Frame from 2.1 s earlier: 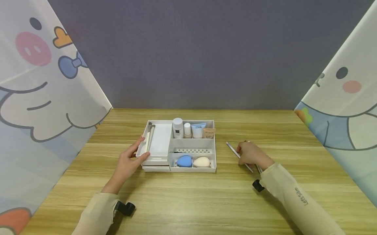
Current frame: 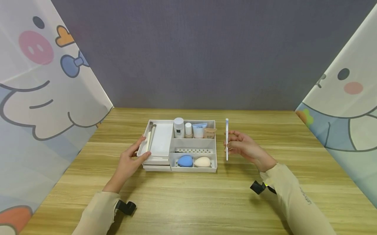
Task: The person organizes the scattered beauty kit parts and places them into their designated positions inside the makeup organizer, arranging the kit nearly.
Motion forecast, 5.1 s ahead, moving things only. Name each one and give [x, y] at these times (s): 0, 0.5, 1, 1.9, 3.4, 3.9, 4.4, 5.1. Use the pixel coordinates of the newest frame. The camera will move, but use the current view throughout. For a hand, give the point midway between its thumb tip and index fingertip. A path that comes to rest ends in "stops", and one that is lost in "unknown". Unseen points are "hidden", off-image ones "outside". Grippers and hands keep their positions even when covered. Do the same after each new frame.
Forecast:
slim pale blue makeup brush: [227, 140] [215, 135] [202, 132] [173, 128] [154, 138] stops
right hand: [226, 142] [213, 137] [202, 133] [171, 130] [154, 138] [153, 137] [156, 135] [169, 138]

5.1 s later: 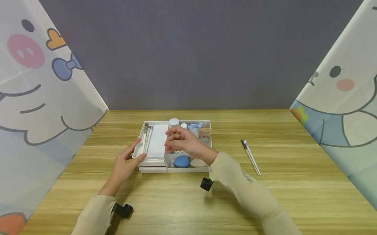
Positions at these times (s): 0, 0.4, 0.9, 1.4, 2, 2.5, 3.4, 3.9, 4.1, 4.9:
cream makeup brush with dark tip: [250, 157] [250, 157] [250, 157] [250, 157] [250, 157] [250, 157] [241, 158] [242, 161] [243, 160] [233, 158]
right hand: [164, 140] [176, 145] [194, 152] [212, 158] [241, 155] [251, 156] [247, 159] [247, 163] [246, 163] [237, 156]

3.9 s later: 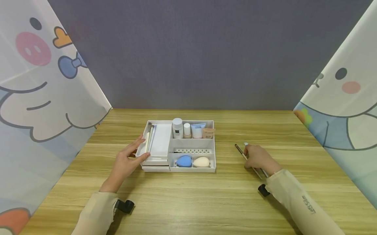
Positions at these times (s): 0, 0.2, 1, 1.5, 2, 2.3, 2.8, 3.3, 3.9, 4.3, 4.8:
cream makeup brush with dark tip: [248, 161] [249, 160] [240, 158] [230, 155] [223, 152] [216, 148] [199, 143] [190, 139] [172, 132] [162, 131] [158, 134]
right hand: [249, 164] [249, 164] [239, 157] [231, 156] [224, 151] [216, 147] [200, 143] [188, 138] [171, 131] [158, 130] [154, 133]

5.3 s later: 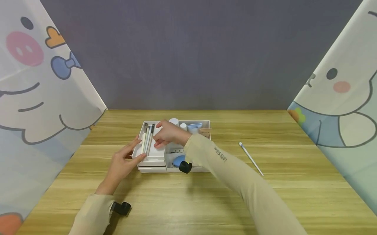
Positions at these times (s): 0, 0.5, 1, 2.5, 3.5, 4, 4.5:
right hand: [151, 134] [152, 133] [168, 136] [238, 142] [251, 156] [251, 160] [249, 160]

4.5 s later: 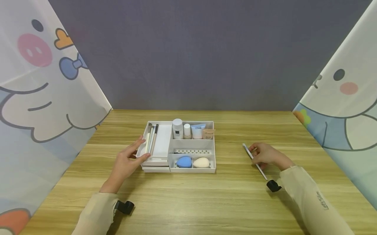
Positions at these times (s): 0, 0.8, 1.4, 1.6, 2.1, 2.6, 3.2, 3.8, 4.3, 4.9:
pale blue makeup brush with round white head: [254, 161] [241, 158] [230, 153] [225, 150] [215, 146] [202, 140] [184, 135] [170, 130] [161, 135] hidden
right hand: [253, 161] [240, 155] [230, 150] [226, 147] [215, 142] [202, 136] [184, 130] [168, 126] [158, 132] unknown

